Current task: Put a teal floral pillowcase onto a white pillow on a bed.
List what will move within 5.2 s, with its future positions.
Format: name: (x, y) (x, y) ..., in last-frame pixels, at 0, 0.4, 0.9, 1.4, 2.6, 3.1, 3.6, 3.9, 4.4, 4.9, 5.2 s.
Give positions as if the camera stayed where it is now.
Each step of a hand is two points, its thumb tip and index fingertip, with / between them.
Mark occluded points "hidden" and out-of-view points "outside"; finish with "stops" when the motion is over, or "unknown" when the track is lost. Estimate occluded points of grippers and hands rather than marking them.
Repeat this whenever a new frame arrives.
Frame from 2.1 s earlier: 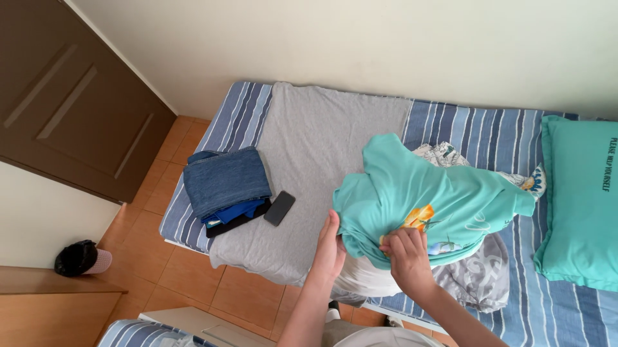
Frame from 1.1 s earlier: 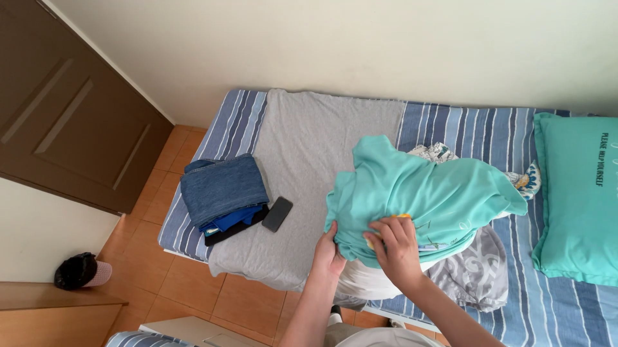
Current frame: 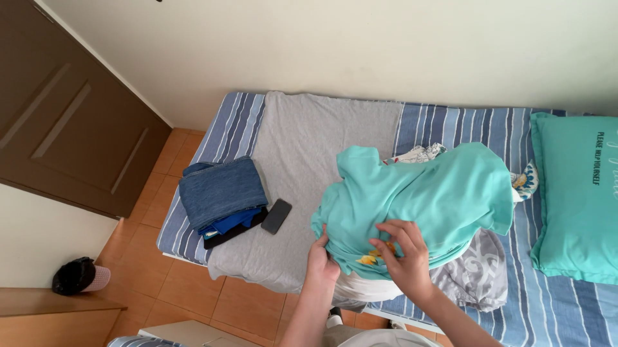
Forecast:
teal floral pillowcase: (410, 207) (418, 203) (413, 204) (408, 206) (376, 205) (370, 206) (340, 216) (329, 222) (326, 222) (323, 220) (315, 232)
white pillow: (367, 287) (358, 282) (366, 284) (356, 281) (373, 277) (380, 273) (377, 278) (374, 280) (372, 280) (378, 281) (384, 286)
left hand: (322, 229)/(332, 223) (335, 218)/(342, 209) (334, 220)/(341, 211) (349, 227)/(348, 215) (303, 221)/(281, 207) (390, 206)/(373, 185) (338, 215)/(334, 209) (313, 219)/(313, 214) (310, 217)/(308, 214) (360, 232)/(342, 209) (377, 229)/(382, 213)
right hand: (375, 237)/(381, 227) (364, 264)/(365, 263) (368, 243)/(375, 230) (357, 268)/(361, 266) (443, 200)/(452, 203) (471, 204)/(464, 204) (422, 211)/(422, 206) (408, 223)/(410, 204) (418, 213)/(419, 214) (412, 221)/(411, 222) (406, 231)/(405, 231)

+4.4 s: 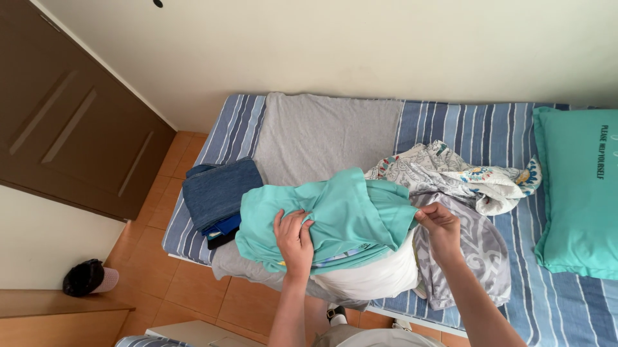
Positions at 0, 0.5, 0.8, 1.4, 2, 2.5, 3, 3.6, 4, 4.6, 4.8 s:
teal floral pillowcase: (326, 224) (322, 221) (315, 233) (316, 234) (311, 233) (319, 230) (321, 234) (320, 231) stops
white pillow: (372, 280) (377, 282) (384, 286) (392, 287) (400, 287) (391, 283) (394, 285) (392, 288) (397, 283) (390, 284) (392, 285)
left hand: (309, 219)/(307, 216) (357, 232)/(339, 210) (375, 229)/(379, 214) (385, 245)/(376, 237) (403, 261)/(406, 254) (380, 232)/(374, 213) (383, 223)/(379, 219) (393, 234)/(389, 231) (401, 247)/(399, 239) (370, 242)/(371, 216) (371, 239)/(373, 223)
right hand: (418, 214)/(419, 214) (412, 221)/(411, 223) (406, 232)/(405, 232) (411, 232)/(410, 236) (410, 232)/(400, 232) (413, 222)/(403, 223) (409, 231)/(405, 217) (410, 229)/(398, 225) (408, 235)/(407, 227) (407, 226)/(401, 230) (411, 222)/(408, 225)

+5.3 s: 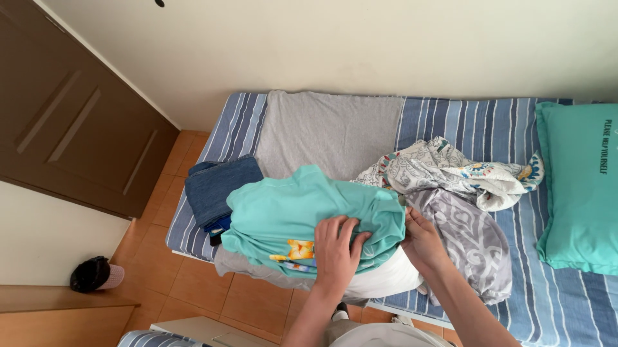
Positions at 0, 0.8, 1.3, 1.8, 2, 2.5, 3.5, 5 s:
teal floral pillowcase: (311, 222) (318, 219) (316, 216) (319, 219) (320, 222) (322, 218) (332, 227) (327, 222)
white pillow: (382, 278) (377, 281) (376, 279) (373, 280) (375, 284) (375, 283) (344, 289) (390, 280)
left hand: (367, 233)/(357, 224) (347, 222)/(347, 210) (343, 227)/(348, 217) (326, 230)/(325, 224) (335, 232)/(333, 225) (351, 236)/(352, 231) (404, 265)/(403, 264) (395, 219)/(386, 217)
right hand: (406, 212)/(395, 212) (409, 214)/(399, 209) (408, 211)/(399, 209) (411, 232)/(407, 228) (415, 230)/(414, 213) (416, 223)/(412, 225) (437, 219)/(436, 212) (422, 222)/(411, 214)

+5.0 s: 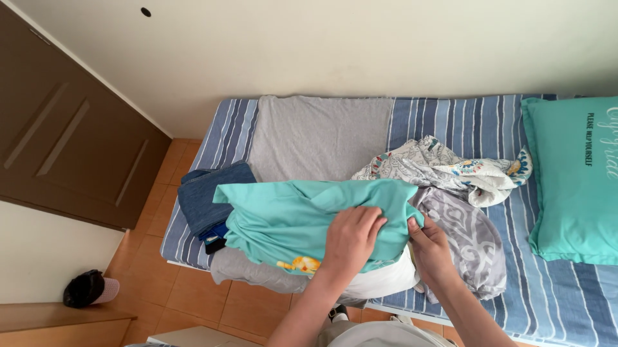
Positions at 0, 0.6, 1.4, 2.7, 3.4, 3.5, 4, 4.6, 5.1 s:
teal floral pillowcase: (319, 224) (307, 224) (308, 225) (347, 202) (368, 195) (372, 194) (406, 218) (423, 222) (420, 224)
white pillow: (381, 280) (378, 277) (380, 279) (368, 276) (361, 270) (360, 270) (351, 282) (361, 284) (363, 284)
left hand: (385, 219)/(376, 217) (364, 231)/(369, 224) (382, 235)/(377, 221) (369, 266)/(364, 266) (302, 202)/(295, 195) (298, 211)/(301, 203) (304, 225)/(328, 218) (340, 222)/(354, 218) (343, 224)/(359, 221)
right hand: (413, 221)/(402, 214) (397, 228)/(399, 226) (393, 236)/(396, 229) (392, 238)/(388, 244) (407, 238)/(418, 257) (395, 235)/(409, 248) (357, 219)/(356, 199) (382, 226)/(385, 221) (394, 226)/(398, 225)

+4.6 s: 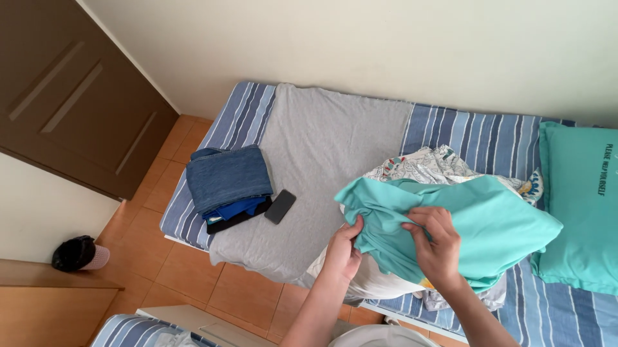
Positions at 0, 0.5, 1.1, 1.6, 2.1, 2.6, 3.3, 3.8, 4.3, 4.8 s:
teal floral pillowcase: (446, 227) (440, 228) (436, 223) (435, 218) (433, 217) (431, 219) (430, 226) (425, 228) (434, 223) (435, 215)
left hand: (358, 216)/(371, 214) (359, 219)/(374, 218) (361, 224)/(368, 217) (349, 209)/(363, 207) (357, 215)/(361, 207) (352, 220)/(349, 209) (372, 240)/(370, 238) (361, 210)/(344, 197) (370, 213)/(343, 199) (375, 238)/(371, 237)
right hand: (405, 225)/(409, 220) (416, 226)/(422, 225) (422, 210)/(429, 196) (429, 220)/(431, 221) (384, 257)/(391, 258) (390, 185)/(394, 177) (396, 186)/(401, 190) (385, 223)/(377, 203) (381, 234)/(381, 222) (394, 228)/(403, 216)

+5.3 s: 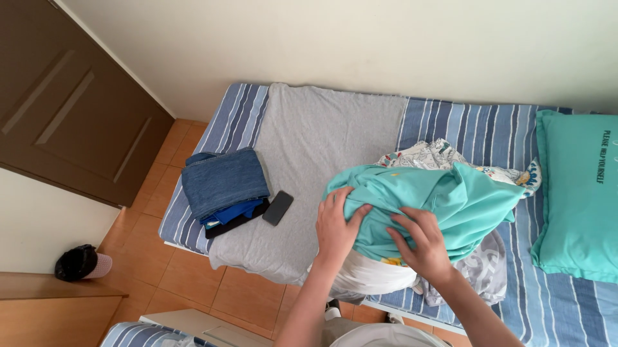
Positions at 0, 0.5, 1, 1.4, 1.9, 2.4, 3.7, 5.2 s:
teal floral pillowcase: (423, 210) (407, 205) (388, 210) (375, 217) (327, 233) (309, 225) (314, 231) (315, 229)
white pillow: (372, 275) (373, 272) (366, 272) (366, 278) (400, 278) (384, 270) (385, 286) (385, 285)
left hand: (371, 208)/(351, 187) (347, 193)/(331, 188) (319, 197)/(313, 194) (302, 208)/(292, 200) (396, 251)/(395, 225) (366, 227)/(354, 219) (365, 235)/(341, 212) (375, 249)/(377, 239)
right hand: (390, 231)/(397, 218) (419, 239)/(421, 241) (470, 223)/(470, 217) (448, 208)/(445, 199) (423, 219)/(405, 218) (400, 207)/(381, 213) (375, 238)/(373, 235) (395, 218)/(384, 212)

